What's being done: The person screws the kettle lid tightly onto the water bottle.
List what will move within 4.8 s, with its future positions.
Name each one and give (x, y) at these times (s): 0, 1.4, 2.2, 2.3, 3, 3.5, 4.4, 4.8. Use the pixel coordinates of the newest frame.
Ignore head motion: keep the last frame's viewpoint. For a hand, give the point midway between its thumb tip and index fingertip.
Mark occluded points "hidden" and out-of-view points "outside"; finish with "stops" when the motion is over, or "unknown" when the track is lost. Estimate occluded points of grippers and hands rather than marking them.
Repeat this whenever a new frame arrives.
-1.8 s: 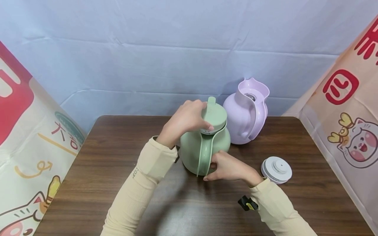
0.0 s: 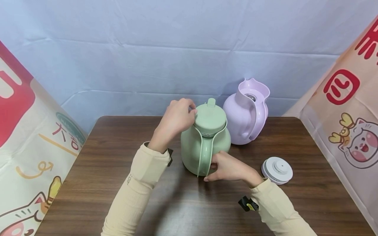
left hand: (201, 111) (199, 105) (192, 117) (192, 116) (194, 112) (198, 112) (202, 108) (202, 108)

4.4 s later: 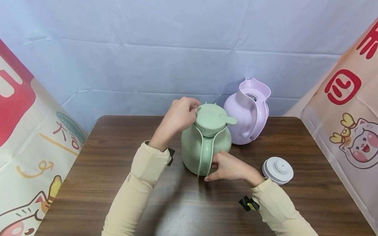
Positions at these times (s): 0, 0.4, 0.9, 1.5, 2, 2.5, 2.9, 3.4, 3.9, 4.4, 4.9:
left hand: (202, 107) (202, 107) (200, 110) (199, 112) (201, 109) (203, 107) (202, 108) (197, 114) (200, 110) stops

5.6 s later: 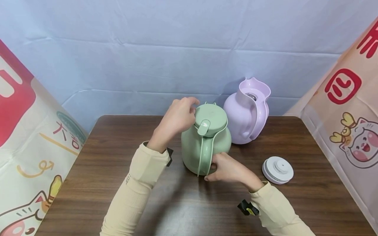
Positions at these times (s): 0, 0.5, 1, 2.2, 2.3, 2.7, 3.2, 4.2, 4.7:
left hand: (199, 107) (198, 109) (199, 108) (197, 110) (197, 109) (194, 109) (194, 113) (199, 108) (197, 111)

